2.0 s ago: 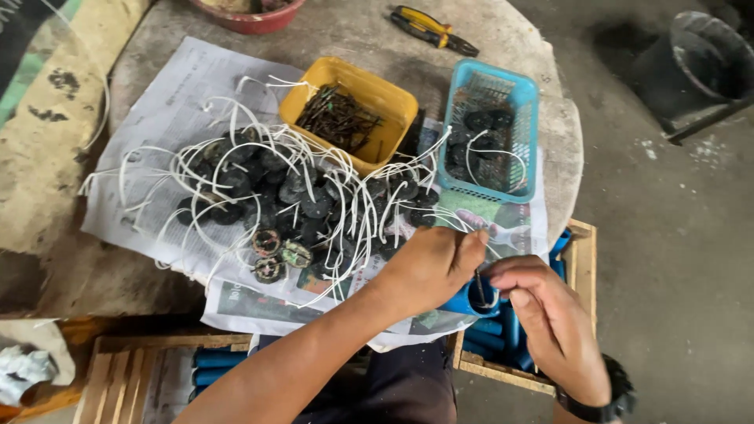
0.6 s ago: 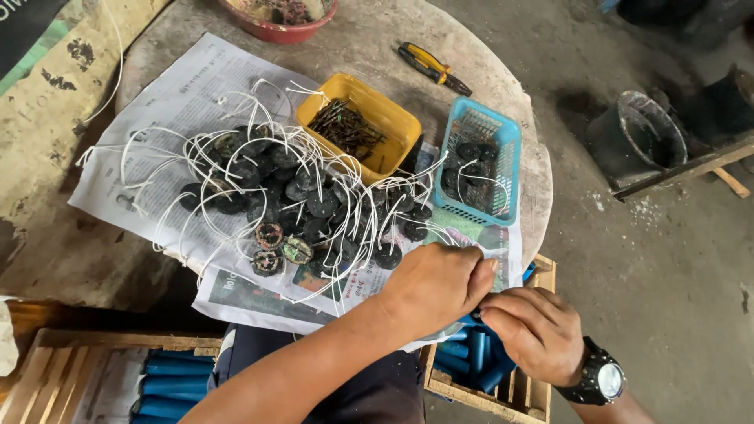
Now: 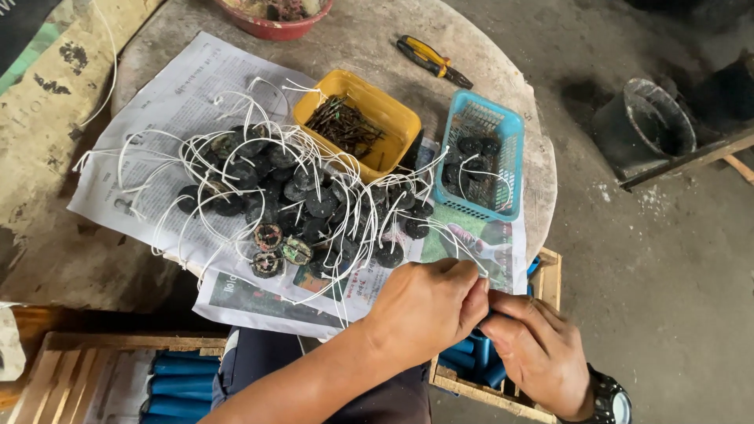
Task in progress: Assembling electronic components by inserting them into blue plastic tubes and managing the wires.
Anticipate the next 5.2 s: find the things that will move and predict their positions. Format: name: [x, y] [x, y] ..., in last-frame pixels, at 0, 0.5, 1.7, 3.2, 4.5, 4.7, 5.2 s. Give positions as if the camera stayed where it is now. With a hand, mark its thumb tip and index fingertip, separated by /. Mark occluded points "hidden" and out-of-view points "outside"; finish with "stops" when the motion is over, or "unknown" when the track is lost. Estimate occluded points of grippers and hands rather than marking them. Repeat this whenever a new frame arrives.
blue plastic tube: [483, 323] [478, 331] [459, 322] [461, 332] [476, 316] [472, 308] [446, 295]
metal nail: hidden hidden hidden [469, 321] [482, 309] [476, 305] [429, 295]
left hand: [483, 284]/[461, 289] [477, 285]/[455, 292] [456, 268]/[450, 296] [476, 267]/[454, 296] [491, 263]/[472, 285] [484, 265]/[470, 269] [425, 250]/[410, 274]
right hand: [492, 330]/[488, 319] [494, 321]/[490, 315] [482, 312]/[480, 317] [486, 327]/[483, 325] [502, 303]/[497, 296] [492, 291]/[490, 289] [475, 282]/[449, 283]

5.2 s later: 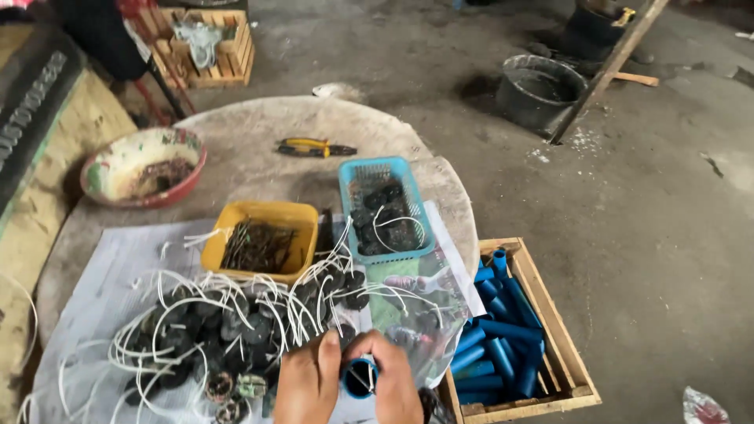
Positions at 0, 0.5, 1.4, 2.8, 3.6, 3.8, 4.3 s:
blue plastic tube: [359, 375] [366, 379] [340, 391] [373, 350] [358, 421] [362, 410] [371, 410]
metal nail: [357, 377] [363, 378] [327, 418] [351, 356] [390, 363] [393, 367] hidden
left hand: [333, 339]/[334, 365] [331, 378]/[332, 412] outside/[325, 388] [347, 405]/[321, 366] outside/[341, 405] outside/[341, 400] outside/[356, 401]
right hand: [359, 360]/[350, 367] [360, 406]/[352, 352] [340, 420]/[345, 378] [355, 373]/[380, 328] [399, 368]/[394, 374] [399, 368]/[399, 379] [403, 360]/[408, 370]

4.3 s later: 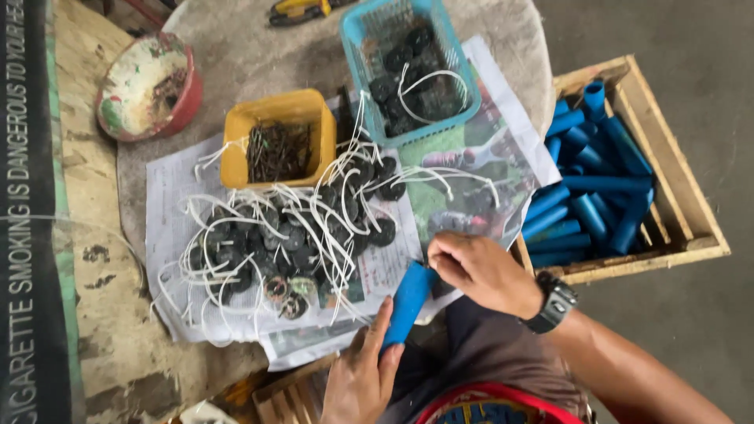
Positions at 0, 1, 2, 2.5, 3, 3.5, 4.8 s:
left hand: [400, 346]/[388, 300] [410, 343]/[401, 302] [392, 330]/[400, 295] [408, 335]/[394, 291] [402, 330]/[393, 291] stops
right hand: [433, 257]/[440, 266] [444, 260]/[450, 268] [434, 247]/[439, 251] [428, 250]/[434, 258] [428, 258]/[437, 264] stops

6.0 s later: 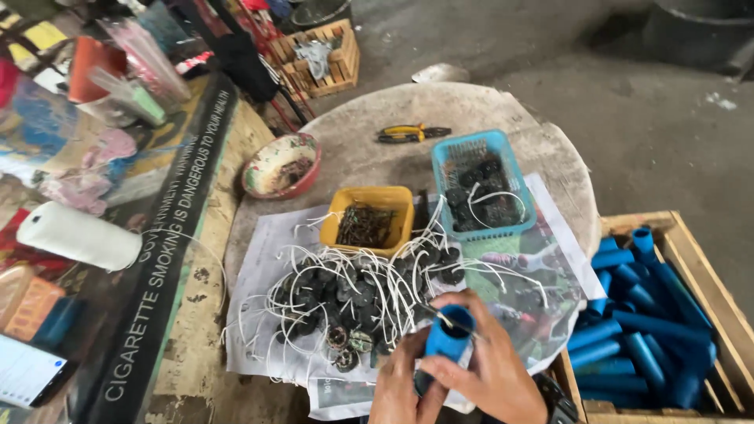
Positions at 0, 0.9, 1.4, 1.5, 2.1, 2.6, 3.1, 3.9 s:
blue plastic tube: [447, 339] [417, 317] [425, 321] [427, 324] [425, 332] [432, 325] [454, 302] [385, 344]
metal nail: [437, 313] [421, 338] [425, 341] [427, 346] [424, 364] [435, 358] [537, 263] hidden
left hand: [444, 372]/[428, 328] [415, 370]/[409, 384] [413, 383]/[417, 391] [414, 387]/[421, 390] [410, 407]/[412, 412] [377, 381]/[390, 367] [391, 364]/[360, 314] [306, 422]/[298, 372]
right hand: [427, 358]/[436, 305] [416, 325]/[401, 304] [410, 339]/[405, 300] [410, 339]/[409, 302] [410, 346]/[405, 318] [410, 347]/[417, 308] [490, 287]/[482, 256] [431, 321]/[433, 305]

